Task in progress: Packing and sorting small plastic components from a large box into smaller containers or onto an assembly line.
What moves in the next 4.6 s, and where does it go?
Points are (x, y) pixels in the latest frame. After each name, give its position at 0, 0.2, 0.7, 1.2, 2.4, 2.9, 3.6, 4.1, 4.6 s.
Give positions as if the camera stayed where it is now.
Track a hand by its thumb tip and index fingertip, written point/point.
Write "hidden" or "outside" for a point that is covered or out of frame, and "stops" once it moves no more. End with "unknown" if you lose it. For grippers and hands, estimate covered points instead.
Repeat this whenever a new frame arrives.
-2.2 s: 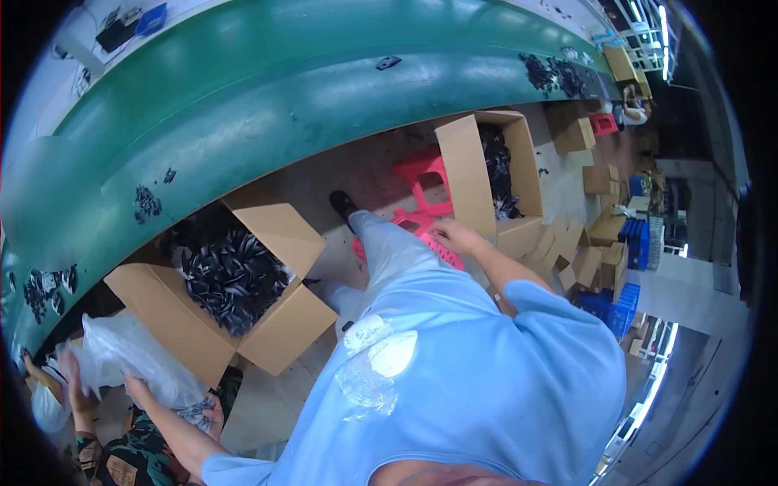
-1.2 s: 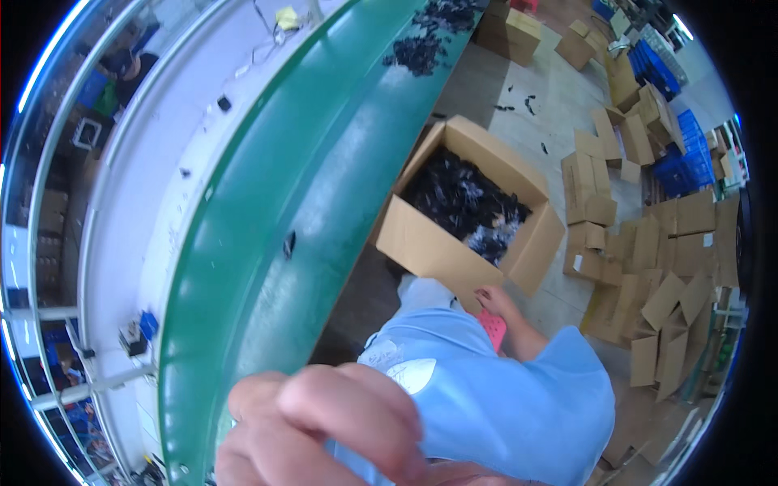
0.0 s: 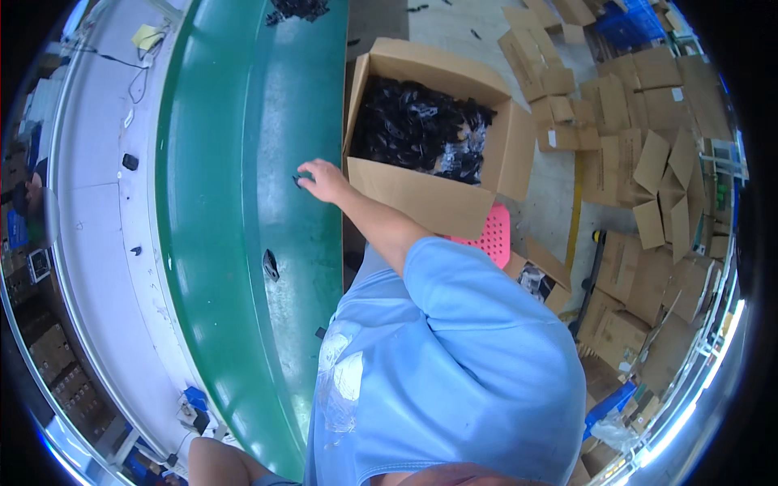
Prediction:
small black plastic part: (299, 180) (286, 157) stops
bunch of clear plastic wrappers: hidden hidden hidden (423, 169) (390, 142) (397, 143) (378, 168) (406, 163) (392, 148)
small clear part bag: hidden hidden hidden hidden (453, 161) (450, 136) hidden hidden hidden
small clear part bag: hidden hidden hidden hidden hidden hidden (451, 165) (427, 155) (423, 131)
left hand: outside/(178, 460) (132, 401)/(135, 355) (248, 136)/(266, 138) (374, 181)/(369, 172) (388, 135)/(389, 136) (407, 147)/(401, 146) (390, 167)/(381, 168) (421, 137)/(416, 149) (407, 134)/(407, 134)
right hand: (303, 178)/(304, 170) (345, 159)/(347, 154) (432, 164)/(432, 162) (430, 170)/(427, 166) (465, 147)/(465, 152) (451, 149)/(453, 151) (462, 159)/(464, 157) (446, 166)/(444, 165) (461, 154)/(465, 155)

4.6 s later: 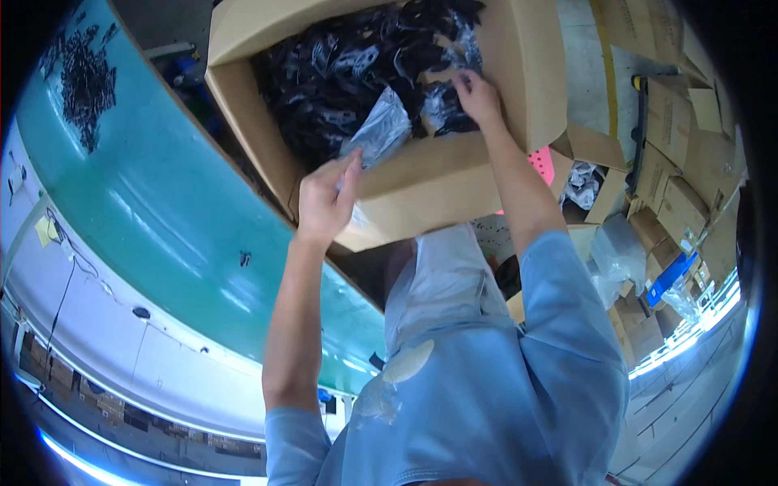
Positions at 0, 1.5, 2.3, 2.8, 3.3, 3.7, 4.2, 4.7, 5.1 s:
bunch of clear plastic wrappers: (350, 197) (348, 186) (379, 176) (359, 161) (351, 176) (386, 146) (363, 156) (373, 166) (368, 154)
small clear part bag: hidden hidden (421, 88) (364, 138) hidden hidden hidden hidden hidden
small clear part bag: hidden hidden hidden (477, 52) (426, 71) (420, 96) (387, 102) hidden hidden
small clear part bag: hidden hidden hidden hidden hidden hidden (437, 90) (428, 101) (397, 124)
left hand: (358, 158)/(361, 148) (365, 187)/(357, 172) (392, 152)/(385, 149) (365, 148)/(363, 153) (368, 161)/(357, 162) (410, 138)/(384, 118) (374, 133)/(367, 141) (389, 149)/(371, 142) (380, 129)/(377, 137)
right hand: (455, 75)/(461, 70) (361, 177)/(355, 169) (432, 88)/(418, 99) (463, 72)/(467, 71) (440, 71)/(444, 71) (431, 95)/(424, 98) (451, 65)/(457, 59) (458, 86)/(452, 84) (434, 113)/(430, 112)

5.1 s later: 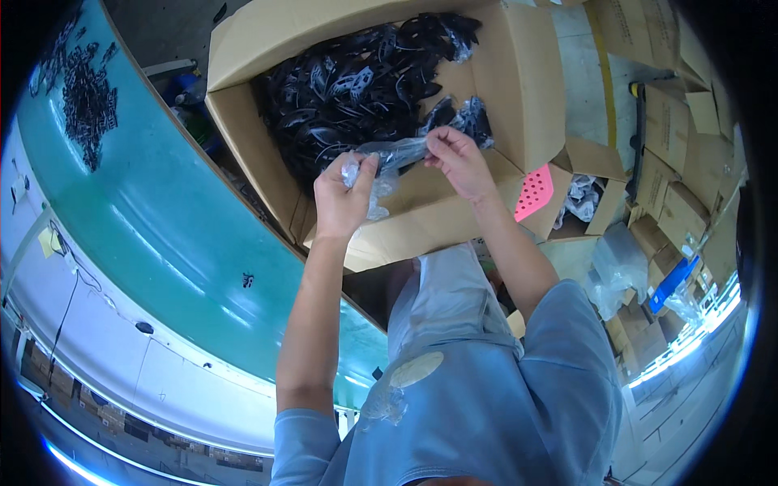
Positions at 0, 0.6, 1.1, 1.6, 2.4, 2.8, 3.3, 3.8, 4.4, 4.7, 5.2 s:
bunch of clear plastic wrappers: (368, 182) (378, 189) (349, 202) (372, 204) (378, 186) (367, 201) (369, 193) (361, 174) (337, 183) (342, 205) (323, 194)
small clear part bag: (396, 152) (357, 158) (367, 157) hidden hidden hidden hidden hidden hidden hidden hidden
small clear part bag: (459, 41) (459, 41) (459, 41) (459, 41) (459, 41) (464, 48) (428, 95) (377, 158) (332, 125) (333, 127) (329, 164)
left hand: (379, 158)/(377, 165) (395, 193)/(382, 171) (347, 172)/(355, 166) (378, 187)/(368, 181) (387, 178)/(373, 172) (368, 190)/(363, 189) (371, 161)/(368, 153) (360, 147)/(363, 164) (332, 161)/(328, 166) (338, 181)/(331, 200) (308, 160)/(309, 156)
right hand: (432, 139)/(429, 138) (393, 175)/(389, 168) (453, 102)/(453, 90) (474, 115)/(472, 113) (432, 152)/(429, 145) (457, 54)/(460, 53) (437, 125)/(438, 125) (414, 195)/(417, 186) (475, 127)/(476, 123) (373, 135)/(362, 119) (349, 157)/(349, 148)

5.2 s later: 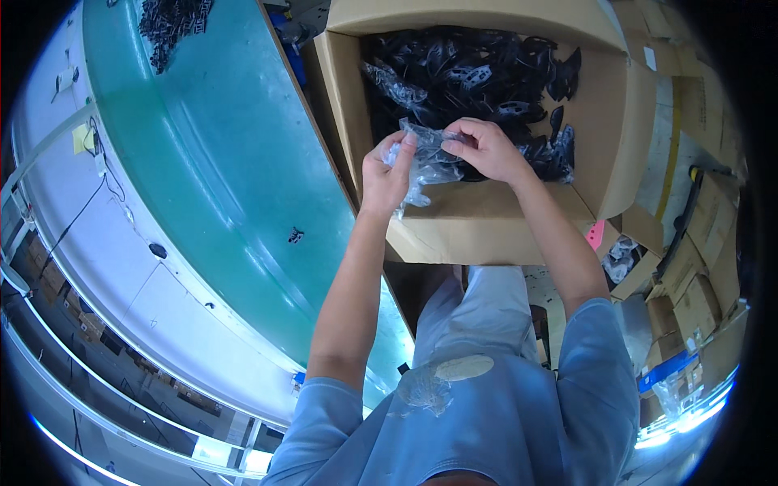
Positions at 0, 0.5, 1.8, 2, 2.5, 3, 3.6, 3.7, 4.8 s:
bunch of clear plastic wrappers: (411, 174) (405, 167) (410, 167) (402, 178) (430, 215) (444, 231) (468, 232) (490, 231) (431, 259)
small clear part bag: hidden hidden hidden hidden (530, 144) (538, 154) (522, 173) (494, 182) hidden
left hand: (410, 134)/(406, 131) (403, 154)/(397, 160) (400, 153)/(391, 154) (391, 166)/(382, 170) (431, 201)/(424, 197) (453, 213)/(441, 207) (479, 227)/(464, 195) (508, 240)/(500, 189) (431, 246)/(430, 238)
right hand: (448, 146)/(448, 137) (421, 92)/(424, 82) (540, 148)/(544, 135) (544, 120)/(534, 111) (536, 151)/(541, 136) (551, 146)/(553, 146) (528, 175)/(530, 165) (501, 211)/(498, 197) (480, 134)/(481, 113)

